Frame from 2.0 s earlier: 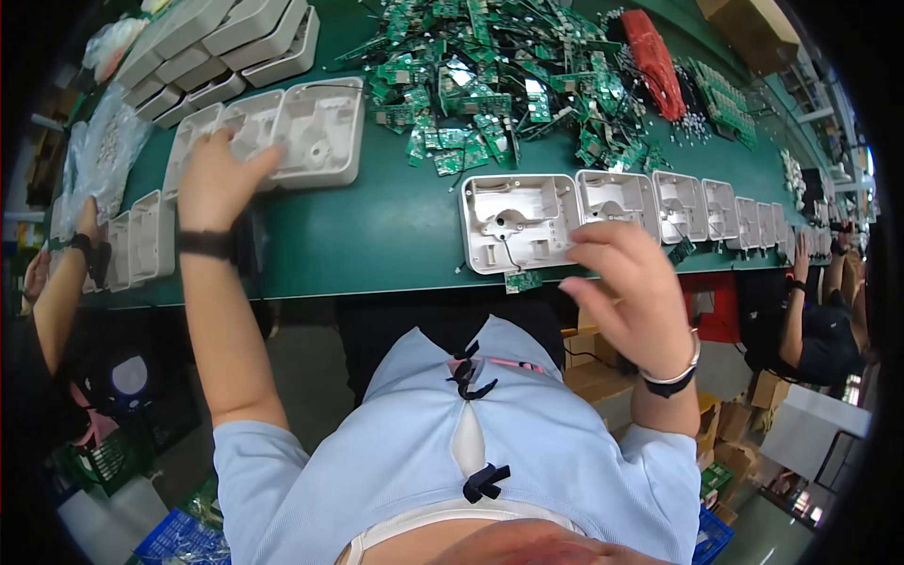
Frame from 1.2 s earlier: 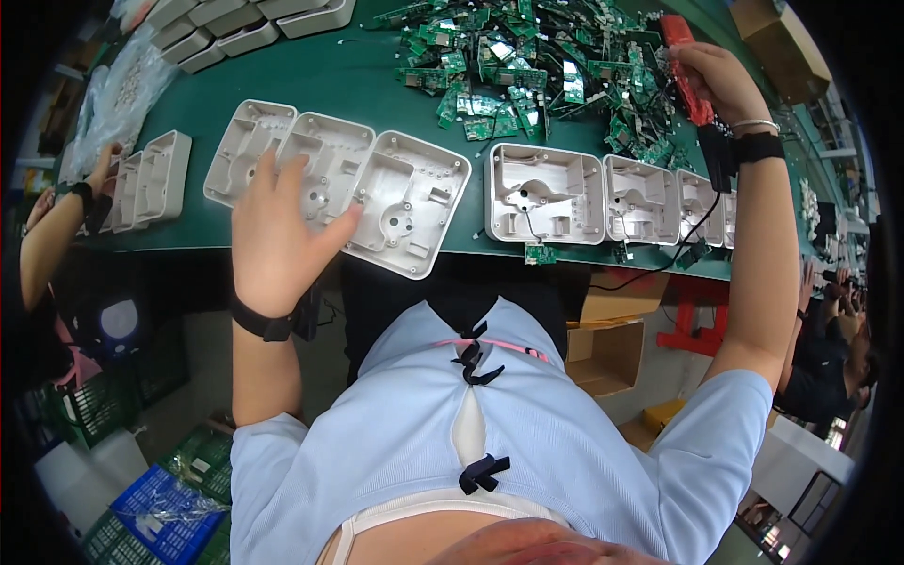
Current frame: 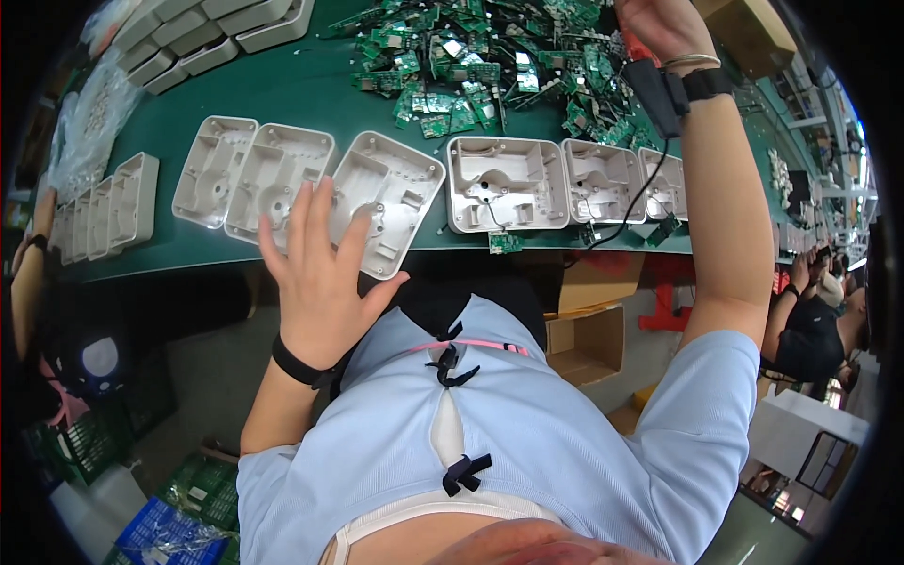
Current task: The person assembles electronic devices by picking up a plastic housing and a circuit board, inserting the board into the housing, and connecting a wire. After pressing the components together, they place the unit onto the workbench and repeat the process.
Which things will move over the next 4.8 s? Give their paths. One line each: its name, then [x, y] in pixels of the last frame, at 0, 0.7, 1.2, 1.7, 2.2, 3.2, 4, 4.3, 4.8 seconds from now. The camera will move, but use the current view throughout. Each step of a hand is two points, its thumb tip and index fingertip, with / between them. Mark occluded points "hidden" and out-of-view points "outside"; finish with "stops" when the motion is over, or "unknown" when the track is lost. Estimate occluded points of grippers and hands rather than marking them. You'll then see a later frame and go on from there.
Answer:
white plastic housing: [383, 202] [389, 193] [377, 166] [452, 171] [416, 166] [428, 175] [363, 170] [349, 160] [313, 142]
green circuit board with black wire: hidden hidden [551, 113] hidden hidden [551, 169] [489, 161] [460, 137] [496, 58]
left hand: [390, 275]/[367, 227] [393, 274]/[384, 243] [365, 257]/[365, 229] [426, 262]/[374, 116] [401, 273]/[310, 119] [422, 263]/[354, 141] [375, 249]/[288, 143] [362, 234]/[273, 142] [333, 214]/[237, 130]
right hand: outside [743, 42]/[731, 31] [544, 128]/[554, 88] [521, 144]/[545, 93] [616, 136]/[607, 115] [441, 219]/[439, 204] [414, 218]/[430, 165] [413, 197]/[420, 137] [448, 150]/[470, 155]

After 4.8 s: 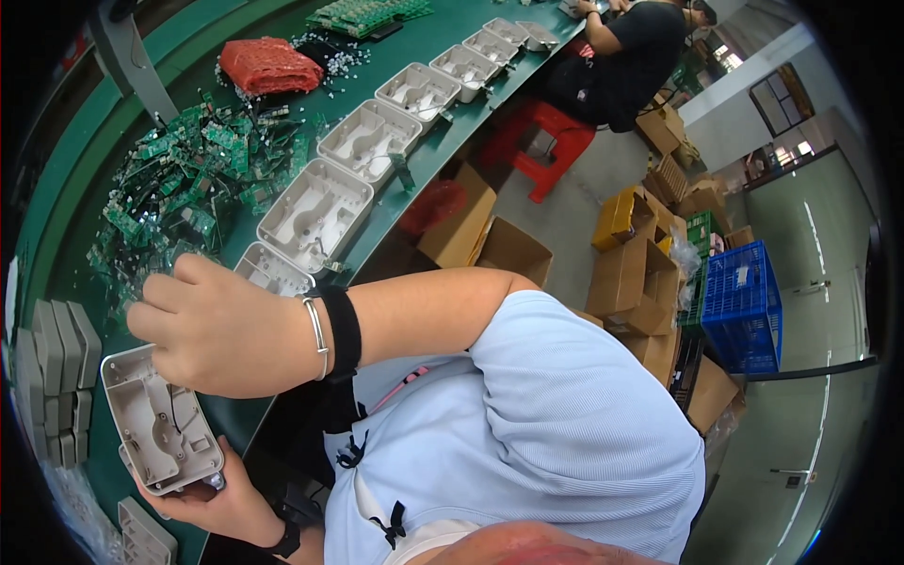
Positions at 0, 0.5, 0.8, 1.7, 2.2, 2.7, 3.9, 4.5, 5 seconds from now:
white plastic housing: [161, 420] [171, 422] [182, 418] [204, 435] [221, 433] [217, 414] [238, 358] [237, 358] [241, 349]
green circuit board with black wire: [145, 287] [185, 379] [216, 428] [264, 472] [275, 470] hidden hidden [276, 395] [278, 389]
left hand: [214, 439]/[130, 457] [221, 445]/[137, 461] [235, 440]/[141, 459] [270, 470]/[169, 461] [280, 473]/[187, 447] [265, 477]/[201, 462] [275, 438]/[220, 404] [262, 427]/[214, 397] [267, 441]/[213, 418]
right hand: [191, 363]/[200, 351] [219, 431]/[194, 411] [234, 443]/[214, 428] [280, 463]/[259, 453] [288, 461]/[272, 458] [274, 455]/[266, 447] [283, 408]/[276, 402] [331, 206]/[321, 178] [266, 233]/[247, 221]

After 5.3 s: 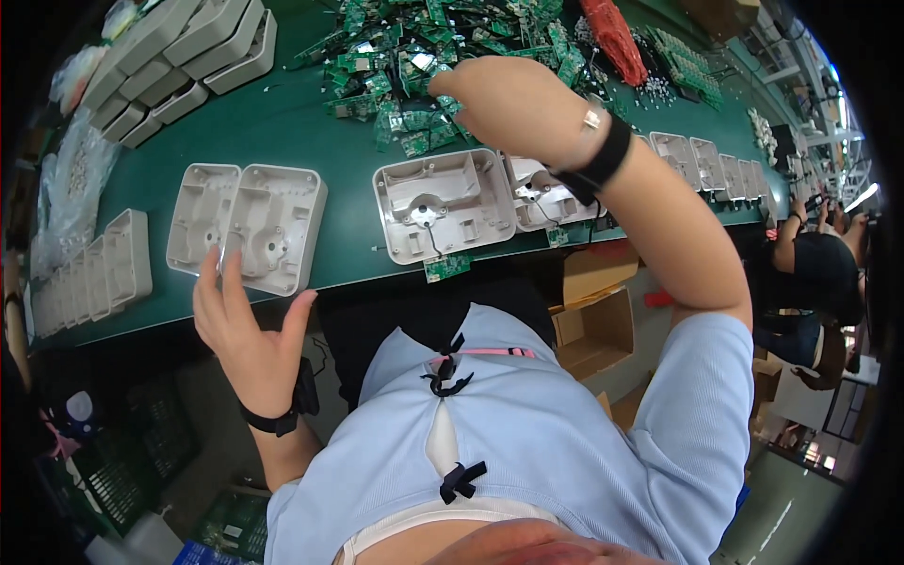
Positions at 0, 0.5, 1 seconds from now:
white plastic housing: [275, 229] [278, 231] [294, 229]
left hand: [298, 293]/[238, 252] [311, 289]/[261, 248] [326, 289]/[258, 243]
right hand: [461, 108]/[443, 93] [467, 61]/[456, 59] [518, 23]/[498, 19]

